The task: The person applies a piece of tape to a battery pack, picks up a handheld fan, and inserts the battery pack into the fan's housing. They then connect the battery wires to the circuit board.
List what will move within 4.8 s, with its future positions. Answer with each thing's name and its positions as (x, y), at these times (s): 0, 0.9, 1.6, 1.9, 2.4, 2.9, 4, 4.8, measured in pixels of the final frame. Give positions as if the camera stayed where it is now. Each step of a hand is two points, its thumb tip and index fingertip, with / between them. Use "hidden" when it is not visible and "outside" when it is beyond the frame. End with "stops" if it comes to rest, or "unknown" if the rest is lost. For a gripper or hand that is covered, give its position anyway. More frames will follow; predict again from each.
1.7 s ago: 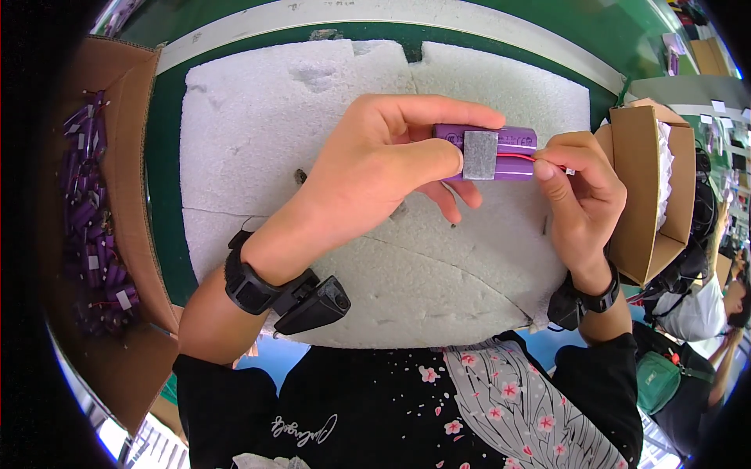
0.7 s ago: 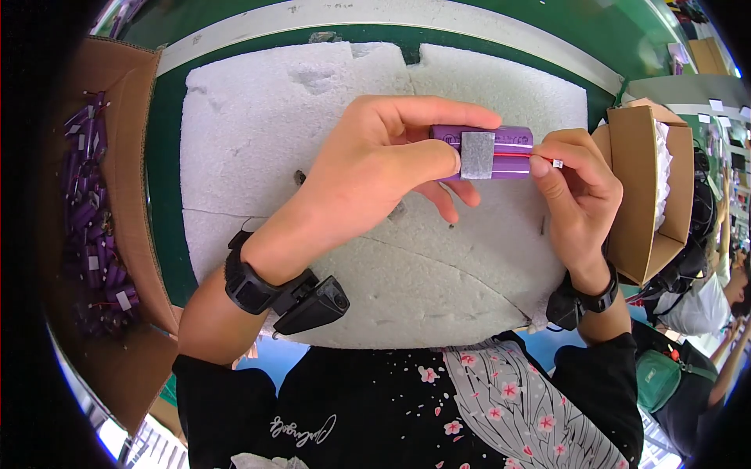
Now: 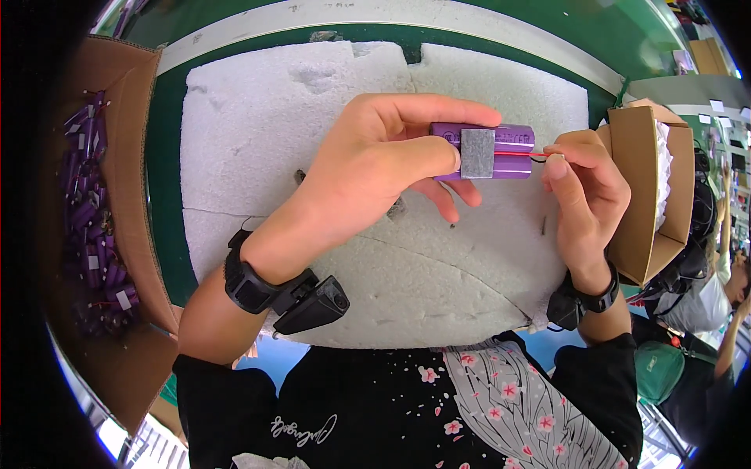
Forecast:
purple battery pack with gray tape and wires: (482, 151) (484, 152) (489, 161) (488, 155) (477, 167) (454, 152) (459, 144) (466, 150)
left hand: (453, 154)/(489, 120) (453, 154)/(492, 122) (460, 162)/(497, 131) (458, 156)/(501, 130) (448, 172)/(484, 143) (435, 166)/(468, 130) (427, 149)/(464, 112) (440, 158)/(474, 121)
right hand: (556, 163)/(549, 155) (551, 167)/(551, 160) (541, 168)/(539, 166) (537, 162)/(539, 163) (528, 181)/(526, 178) (521, 154)/(522, 151) (553, 149)/(548, 144) (544, 153)/(543, 149)

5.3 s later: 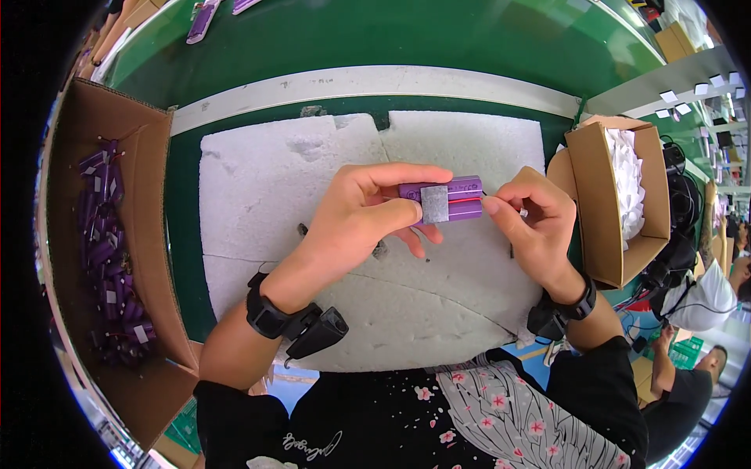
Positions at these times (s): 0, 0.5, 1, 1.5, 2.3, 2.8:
right hand: (488, 206)/(496, 207) (484, 215)/(492, 214) (496, 207)/(501, 196) (497, 199)/(501, 195) (503, 197)/(505, 195) (505, 191)/(508, 198)

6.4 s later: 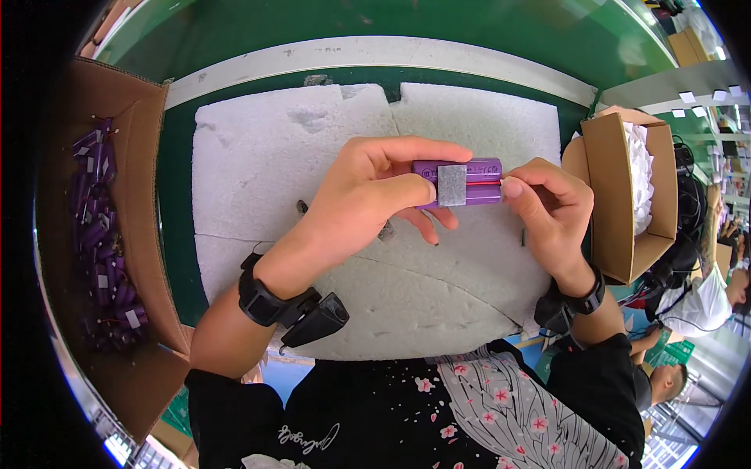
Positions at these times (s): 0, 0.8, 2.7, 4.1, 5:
right hand: (507, 185)/(505, 184) (532, 172)/(525, 172) (513, 181)/(517, 171) stops

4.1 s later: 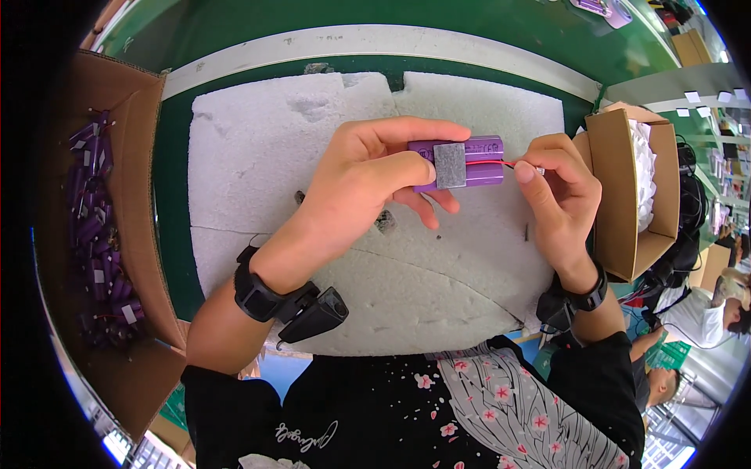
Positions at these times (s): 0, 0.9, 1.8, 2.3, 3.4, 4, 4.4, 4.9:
purple battery pack with gray tape and wires: (455, 163) (455, 163) (462, 172) (462, 172) (475, 180) (461, 166) (465, 173) (457, 164)
right hand: (515, 174)/(515, 166) (519, 175)/(520, 162) (511, 181)/(511, 172) (516, 178)/(519, 173) (518, 189)/(520, 182) (532, 169)/(530, 165) (513, 181)/(515, 176) (521, 171)/(525, 164)

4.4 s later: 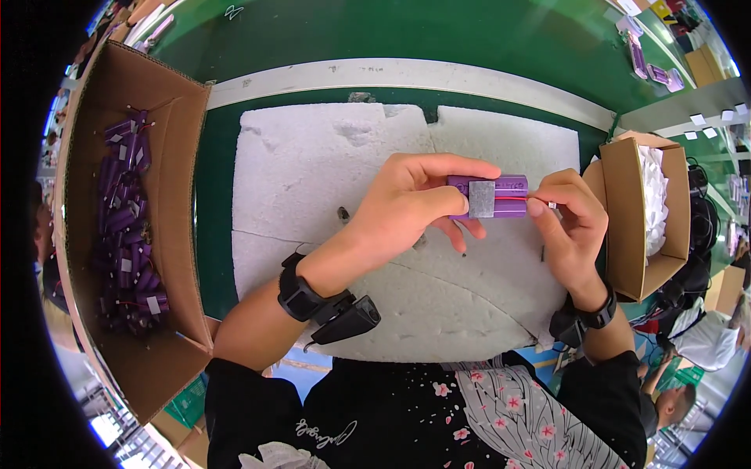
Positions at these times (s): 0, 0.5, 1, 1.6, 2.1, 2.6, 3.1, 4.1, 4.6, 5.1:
left hand: (463, 199)/(494, 175) (456, 191)/(488, 166) (458, 193)/(491, 172) (451, 185)/(487, 162) (457, 189)/(488, 165) (455, 187)/(486, 163) (460, 193)/(492, 172) (457, 194)/(492, 174) (462, 199)/(494, 182) (453, 188)/(487, 166)
right hand: (531, 205)/(533, 201) (539, 196)/(543, 190) (537, 202)/(538, 196) (544, 193)/(543, 187) (533, 197)/(533, 188) (537, 194)/(537, 188) (529, 198)/(534, 196) (530, 203)/(540, 204) (527, 209)/(533, 208) (531, 200)/(533, 198)

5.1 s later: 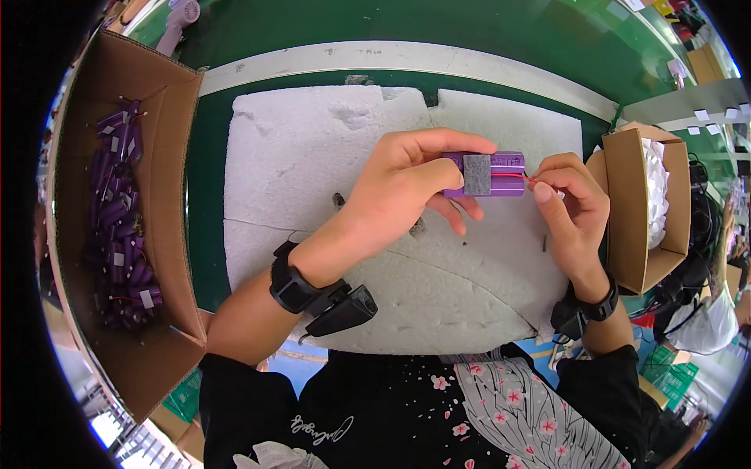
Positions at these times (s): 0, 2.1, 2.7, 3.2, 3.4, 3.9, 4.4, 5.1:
purple battery pack with gray tape and wires: (482, 174) (483, 176) (485, 183) (489, 185) (493, 192) (491, 189) (451, 160) (507, 173)
right hand: (534, 190)/(536, 188) (536, 195)/(538, 185) (543, 189)/(542, 187) (529, 197)/(534, 194) (532, 200)/(538, 198) (532, 191)/(534, 194) (542, 150)/(529, 154) (557, 142)/(535, 147)

